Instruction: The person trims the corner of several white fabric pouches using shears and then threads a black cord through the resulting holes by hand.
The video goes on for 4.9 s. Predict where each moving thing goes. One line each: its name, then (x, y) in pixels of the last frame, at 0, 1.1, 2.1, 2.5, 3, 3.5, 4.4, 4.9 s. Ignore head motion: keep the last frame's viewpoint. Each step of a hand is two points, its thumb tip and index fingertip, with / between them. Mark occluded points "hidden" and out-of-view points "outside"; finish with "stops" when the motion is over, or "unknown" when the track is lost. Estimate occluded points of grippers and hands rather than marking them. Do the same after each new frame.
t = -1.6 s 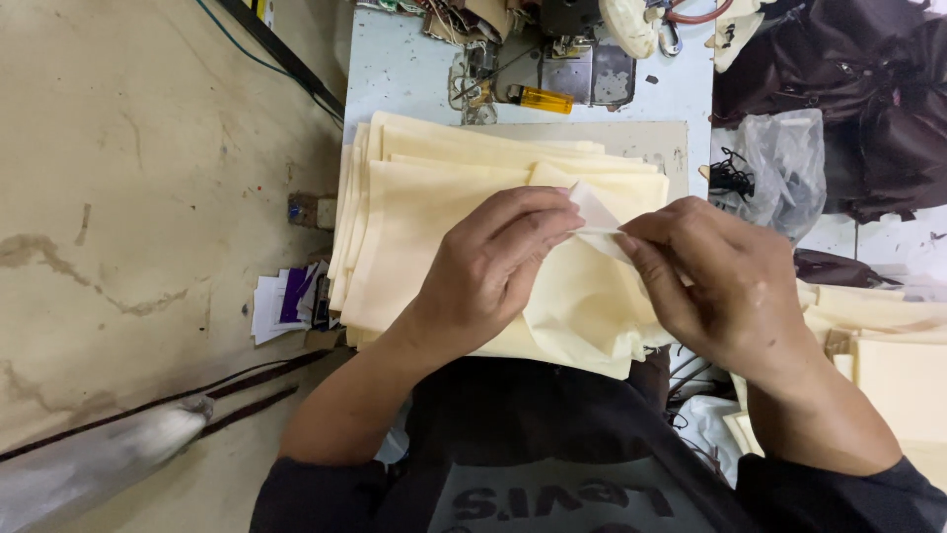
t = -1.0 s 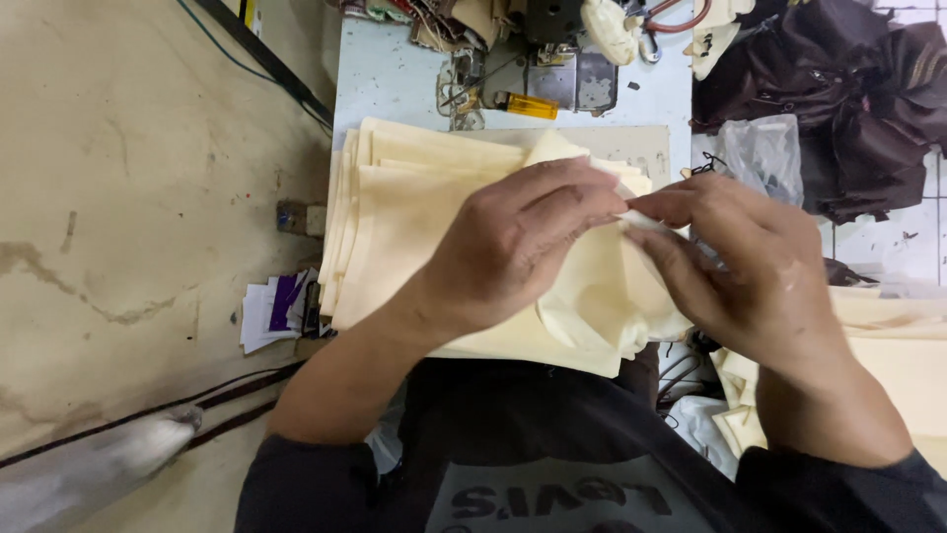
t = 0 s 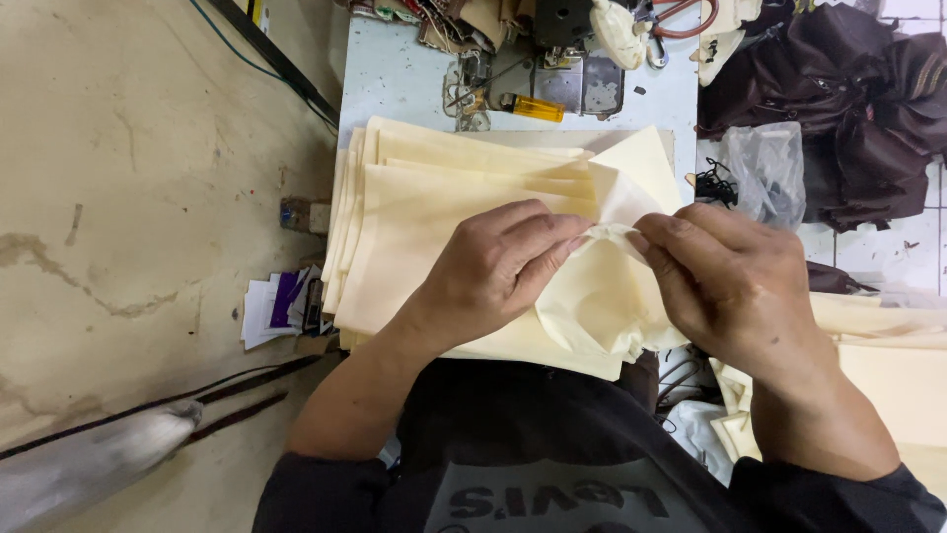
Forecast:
cream fabric pouch: (614, 252) (668, 207) (665, 215) (655, 216) (649, 229) (644, 233) (657, 225) (649, 230)
black cord: hidden (628, 320) hidden hidden hidden hidden (603, 328) (607, 324)
left hand: (576, 240)/(586, 223) (554, 219)/(595, 187) (569, 265)/(573, 262) (575, 245)/(589, 228) (582, 253)/(584, 234) (578, 257)/(584, 244) (580, 224)/(589, 190) (578, 248)/(585, 233)
right hand: (641, 237)/(641, 231) (687, 220)/(689, 212) (586, 263)/(574, 268) (635, 265)/(638, 245) (642, 241)/(650, 237) (605, 263)/(597, 249) (660, 216)/(665, 228) (622, 247)/(637, 259)

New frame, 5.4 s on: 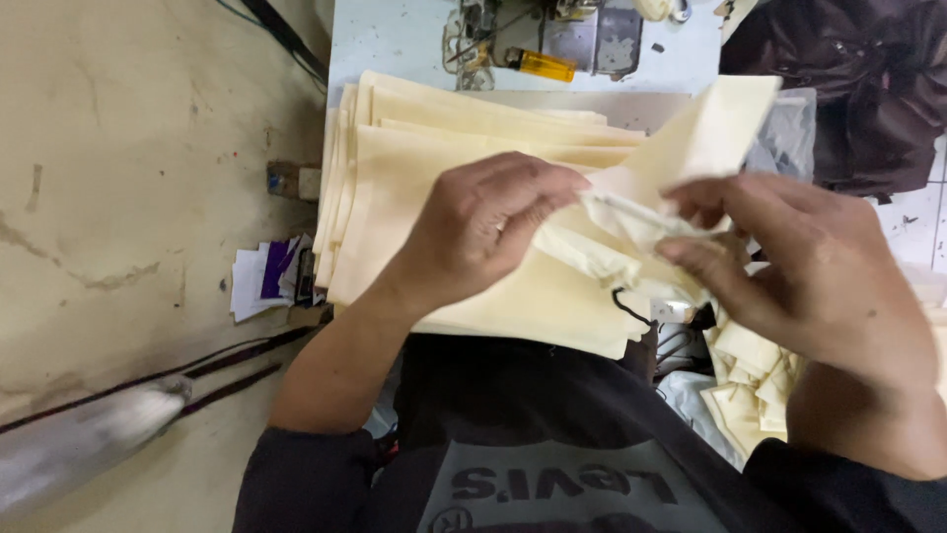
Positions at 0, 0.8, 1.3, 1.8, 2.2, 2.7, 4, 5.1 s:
cream fabric pouch: (666, 200) (667, 211) (687, 219) (668, 263) (663, 236) (674, 247) (655, 249) (686, 213)
black cord: (627, 308) (631, 309) (635, 292) (624, 320) (628, 301) (594, 281) (606, 302) (630, 284)
left hand: (564, 206)/(583, 197) (571, 213)/(586, 200) (593, 171)/(626, 124) (626, 225)/(631, 203) (593, 216)/(601, 206) (623, 172)/(628, 163) (594, 203)/(611, 186) (604, 164)/(610, 163)
right hand: (666, 258)/(682, 218) (671, 230)/(682, 223) (737, 161)/(757, 181) (661, 225)/(661, 207) (679, 253)/(694, 214) (716, 183)/(727, 186) (676, 186)/(682, 182) (720, 156)/(747, 163)

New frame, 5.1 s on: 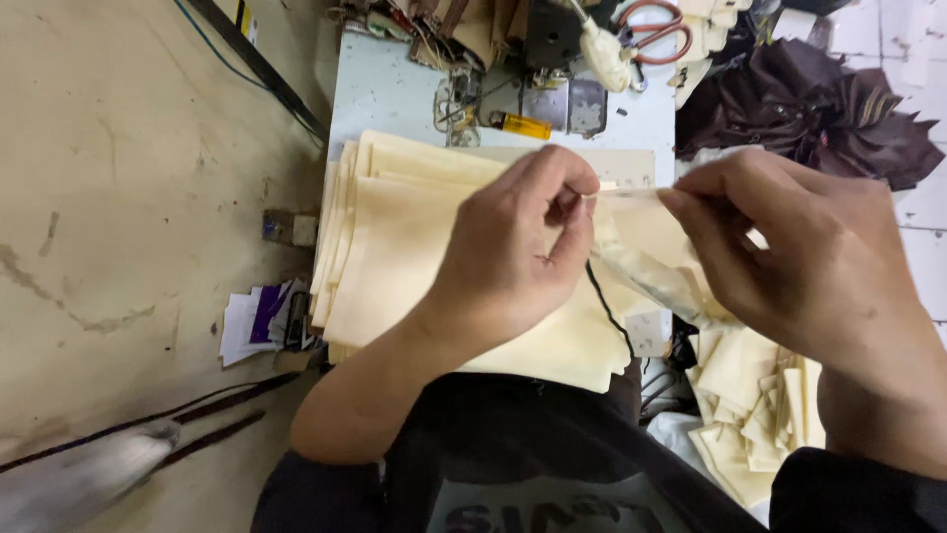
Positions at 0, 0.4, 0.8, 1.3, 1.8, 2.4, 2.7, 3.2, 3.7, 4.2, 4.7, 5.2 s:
cream fabric pouch: (651, 249) (652, 283) (629, 267) (619, 283) (618, 314) (627, 285) (628, 280) (625, 308) (635, 316) (637, 320) (634, 313) (634, 307)
black cord: (608, 311) (602, 321) (581, 319) (527, 266) (519, 276) (528, 283) (533, 286) (540, 292) (540, 302) (542, 311) stops
left hand: (580, 209)/(585, 207) (608, 248)/(618, 233) (549, 245)/(559, 243) (551, 257)/(553, 244) (572, 276)/(568, 268) (568, 288)/(578, 277) (578, 286)/(580, 276) (576, 306)/(558, 289) (575, 304)/(569, 291) (584, 315)/(582, 298) (580, 301)/(581, 295) (583, 307)/(580, 291)
right hand: (676, 202)/(698, 208) (659, 245)/(676, 258) (637, 280)/(652, 283) (649, 240)/(663, 249) (631, 281)/(636, 290) (607, 307)/(605, 298) (622, 306)/(633, 285) (625, 289)/(631, 293) (617, 299)/(623, 304) (611, 307)/(618, 317) (608, 303)/(616, 311) (620, 308)/(614, 309)

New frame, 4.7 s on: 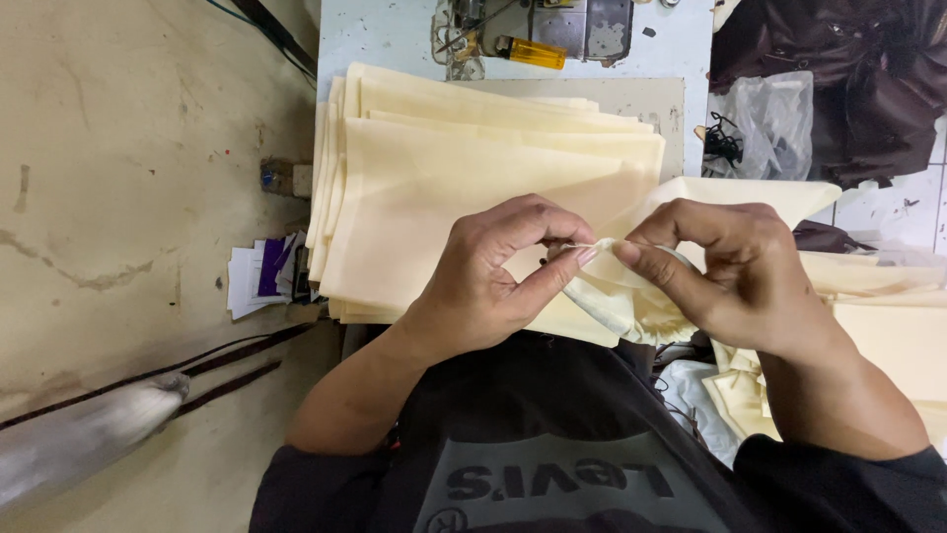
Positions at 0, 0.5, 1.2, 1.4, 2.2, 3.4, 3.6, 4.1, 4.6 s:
cream fabric pouch: (651, 266) (652, 259) (651, 249) (634, 243) (576, 247) (417, 218) (428, 220) (430, 217) (411, 164)
black cord: (543, 262) (544, 266) (547, 255) (542, 248) (585, 312) (601, 263) (565, 235) (584, 248) (575, 254)
metal safety pin: hidden (578, 250) (571, 264) (575, 260) (568, 193) (563, 226) (567, 232) (575, 232) (628, 216)
left hand: (589, 254)/(590, 247) (593, 260)/(590, 242) (604, 276)/(587, 248) (594, 250)/(582, 227) (546, 225)/(535, 193) (404, 195)/(442, 210) (393, 230)/(421, 209) (368, 204)/(375, 214) (394, 174)/(402, 178)
right hand: (622, 255)/(631, 264) (635, 260)/(629, 262) (610, 254)/(610, 266) (600, 230)/(599, 225) (594, 193)/(597, 189) (574, 230)/(591, 225) (566, 234)/(586, 227) (584, 235)/(603, 232) (635, 226)/(644, 225)

